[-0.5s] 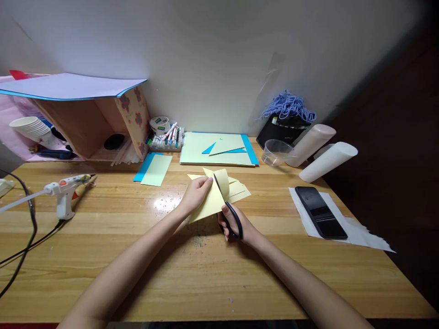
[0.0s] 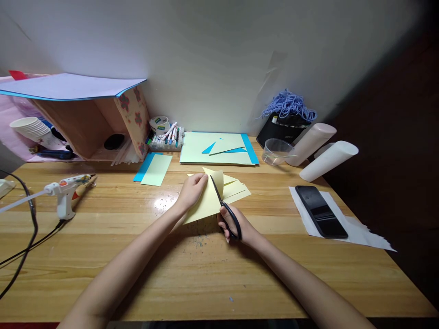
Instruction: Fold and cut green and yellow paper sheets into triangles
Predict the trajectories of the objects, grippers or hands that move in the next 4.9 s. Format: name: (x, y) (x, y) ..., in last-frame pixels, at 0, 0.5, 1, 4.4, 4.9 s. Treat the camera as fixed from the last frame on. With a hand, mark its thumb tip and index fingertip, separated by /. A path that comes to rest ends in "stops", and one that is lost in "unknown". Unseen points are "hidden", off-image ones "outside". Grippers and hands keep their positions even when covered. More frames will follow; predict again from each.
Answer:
black scissors: (225, 209) (226, 210) (225, 209) (232, 196) (229, 198)
folded yellow paper triangle: (207, 203) (208, 205) (208, 204) (175, 193) (175, 193)
right hand: (219, 207)/(218, 217) (220, 207)/(218, 219) (220, 207)/(217, 217) (224, 195)/(231, 204) (221, 198)/(230, 204)

